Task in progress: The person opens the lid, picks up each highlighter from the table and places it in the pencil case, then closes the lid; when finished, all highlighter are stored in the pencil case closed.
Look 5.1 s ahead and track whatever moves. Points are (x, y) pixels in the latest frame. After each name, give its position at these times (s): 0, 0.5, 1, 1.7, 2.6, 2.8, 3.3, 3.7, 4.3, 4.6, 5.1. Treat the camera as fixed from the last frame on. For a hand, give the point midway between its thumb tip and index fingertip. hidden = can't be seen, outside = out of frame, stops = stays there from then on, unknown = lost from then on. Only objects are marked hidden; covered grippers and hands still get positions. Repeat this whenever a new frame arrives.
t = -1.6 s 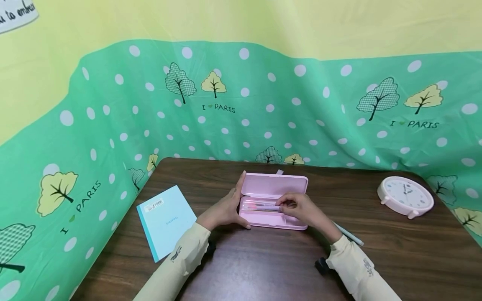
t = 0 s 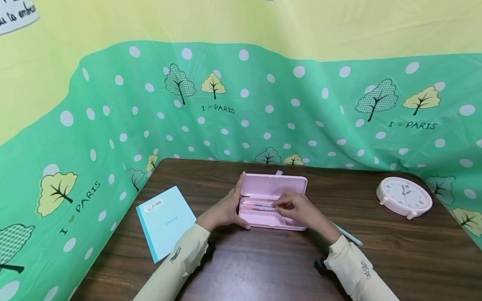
pale blue-green highlighter: (342, 231) (342, 231) (342, 231) (342, 231) (342, 231) (342, 231) (341, 229) (341, 230) (339, 229) (335, 225) (319, 212)
right hand: (283, 210) (284, 207) (308, 209) (355, 219) (373, 244) (372, 243) (369, 244) (369, 242) (368, 239) (364, 234) (343, 218)

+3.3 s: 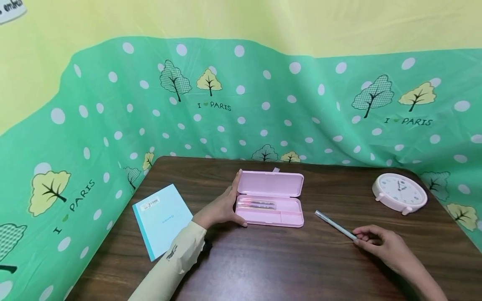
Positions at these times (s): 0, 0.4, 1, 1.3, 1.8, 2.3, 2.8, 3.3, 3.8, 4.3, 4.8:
pale blue-green highlighter: (337, 226) (337, 226) (335, 226) (331, 221) (315, 209) (288, 201) (266, 201) (258, 200) stops
right hand: (365, 240) (365, 238) (364, 235) (360, 231) (339, 214) (313, 205) (290, 203) (281, 203) stops

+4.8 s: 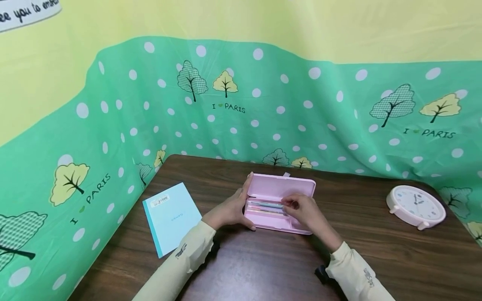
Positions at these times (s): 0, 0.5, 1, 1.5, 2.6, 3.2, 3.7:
left hand: (263, 200) (262, 200) (264, 200) (264, 201) (263, 212) (263, 217) (263, 217)
right hand: (290, 208) (320, 188) (323, 182) (319, 186) (320, 207) (318, 221) (318, 223)

